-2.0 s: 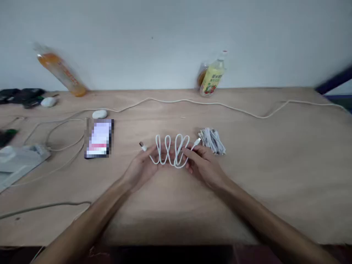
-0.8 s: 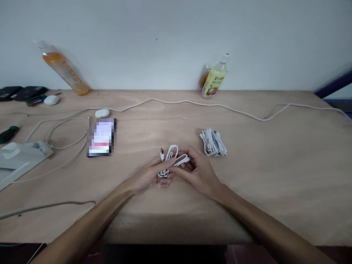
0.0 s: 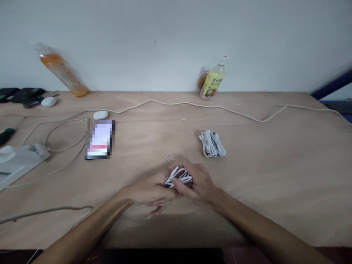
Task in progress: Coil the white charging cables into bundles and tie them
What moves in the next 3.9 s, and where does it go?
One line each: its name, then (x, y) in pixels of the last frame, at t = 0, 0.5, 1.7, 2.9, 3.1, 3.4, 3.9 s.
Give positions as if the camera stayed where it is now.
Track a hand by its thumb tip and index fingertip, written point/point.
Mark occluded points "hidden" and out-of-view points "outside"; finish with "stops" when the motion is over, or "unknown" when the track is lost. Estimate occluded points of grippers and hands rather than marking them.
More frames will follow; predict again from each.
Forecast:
white charging cable: (178, 177) (180, 179) (182, 185) (173, 182) (175, 180) (176, 176) (178, 174)
left hand: (182, 201)/(183, 192) (186, 196)/(181, 189) (188, 178)/(175, 195) (184, 152)/(178, 176) (184, 152)/(182, 174) (187, 150)/(181, 171) (183, 156)/(175, 175)
right hand: (171, 182)/(168, 172) (179, 170)/(179, 179) (181, 173)/(184, 185) (176, 174)/(177, 181) (178, 171)/(180, 181) (182, 168)/(178, 176) (182, 167)/(178, 174)

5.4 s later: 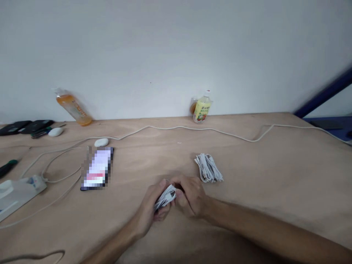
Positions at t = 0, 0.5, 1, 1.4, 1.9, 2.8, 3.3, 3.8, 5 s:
white charging cable: (166, 197) (164, 195) (169, 189) (166, 191) (170, 192) (170, 183) (168, 189) (169, 191) (170, 187)
left hand: (166, 177)/(169, 206) (163, 177)/(171, 205) (170, 181)/(172, 190) (170, 182)/(163, 187) (172, 180)/(171, 186) (177, 186)/(167, 167) (170, 180)/(175, 177) (170, 181)/(171, 191) (166, 175)/(179, 170)
right hand: (174, 189)/(167, 189) (174, 187)/(168, 190) (180, 176)/(175, 180) (167, 185)/(168, 189) (173, 181)/(173, 189) (176, 177)/(173, 181) (171, 182)/(171, 187) (175, 179)/(177, 183) (177, 176)/(181, 193)

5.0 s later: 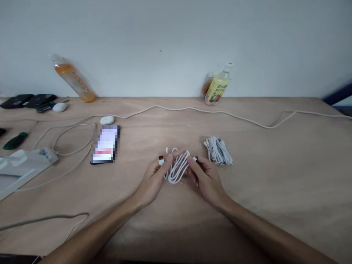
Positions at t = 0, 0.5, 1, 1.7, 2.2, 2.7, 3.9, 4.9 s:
white charging cable: (178, 166) (174, 164) (175, 162) (177, 162) (178, 171) (177, 176) (182, 180) (186, 179)
left hand: (175, 155)/(187, 151) (173, 152)/(183, 155) (166, 146)/(178, 153) (170, 148)/(176, 143) (184, 160)/(191, 157) (193, 173)/(187, 178) (181, 167)/(176, 187) (183, 175)/(183, 183)
right hand: (187, 156)/(189, 172) (193, 150)/(191, 168) (203, 147)/(194, 164) (205, 149)/(187, 160) (202, 160)/(180, 161) (182, 170)/(177, 160) (184, 171)/(181, 177) (186, 165)/(184, 182)

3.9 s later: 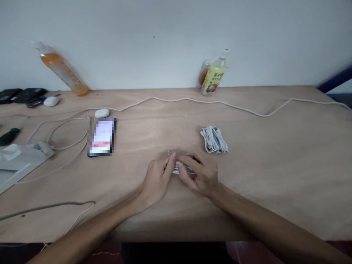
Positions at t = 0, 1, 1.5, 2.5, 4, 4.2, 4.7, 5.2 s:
white charging cable: (178, 169) (183, 167) (182, 168) (182, 164) (187, 165) (188, 163) (183, 164) (183, 170)
left hand: (177, 156)/(173, 175) (179, 163)/(180, 172) (180, 164)/(182, 172) (180, 160)/(182, 172) (182, 165)/(186, 159) (184, 165)/(183, 164) (184, 167)/(183, 175) (186, 159)/(184, 179)
right hand: (180, 159)/(178, 166) (182, 154)/(181, 170) (183, 154)/(182, 167) (182, 155)/(181, 162) (187, 149)/(197, 169) (186, 149)/(195, 168) (185, 154)/(189, 170) (186, 152)/(192, 172)

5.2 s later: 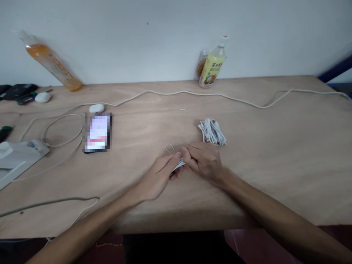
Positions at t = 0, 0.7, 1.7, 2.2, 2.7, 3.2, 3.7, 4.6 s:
white charging cable: (180, 164) (178, 161) (179, 143) (177, 145) (177, 164) (181, 161) (181, 159) (185, 159)
left hand: (183, 152)/(181, 173) (179, 148)/(177, 157) (179, 142)/(174, 157) (180, 144)/(175, 158) (187, 153)/(176, 166) (182, 156)/(183, 168) (184, 162)/(184, 165) (187, 160)/(182, 173)
right hand: (183, 146)/(190, 165) (180, 148)/(183, 164) (186, 133)/(177, 133) (188, 134)/(183, 131) (179, 149)/(180, 155) (181, 147)/(184, 160) (182, 146)/(187, 161) (185, 147)/(194, 162)

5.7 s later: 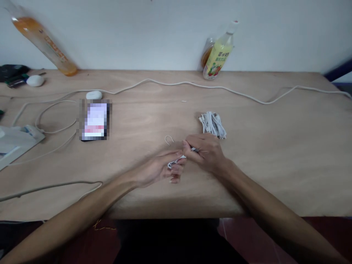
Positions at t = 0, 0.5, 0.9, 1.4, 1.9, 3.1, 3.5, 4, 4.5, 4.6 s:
white charging cable: (181, 157) (184, 158) (184, 153) (182, 150) (181, 151) (157, 121) (153, 118) (173, 134) (169, 131) (169, 130)
left hand: (190, 154)/(184, 161) (191, 156)/(178, 169) (186, 151)/(183, 164) (182, 155)/(181, 158) (181, 155)/(177, 158) (156, 126)/(154, 137) (156, 121)/(153, 136) (172, 142)/(178, 148) (168, 136)/(171, 144) (167, 135)/(168, 147)
right hand: (184, 141)/(192, 156) (186, 143)/(198, 159) (185, 139)/(192, 153) (182, 139)/(194, 150) (180, 139)/(193, 150) (170, 141)/(169, 144) (171, 138)/(169, 140) (172, 142)/(167, 143) (172, 136)/(172, 140) (172, 136)/(171, 140)

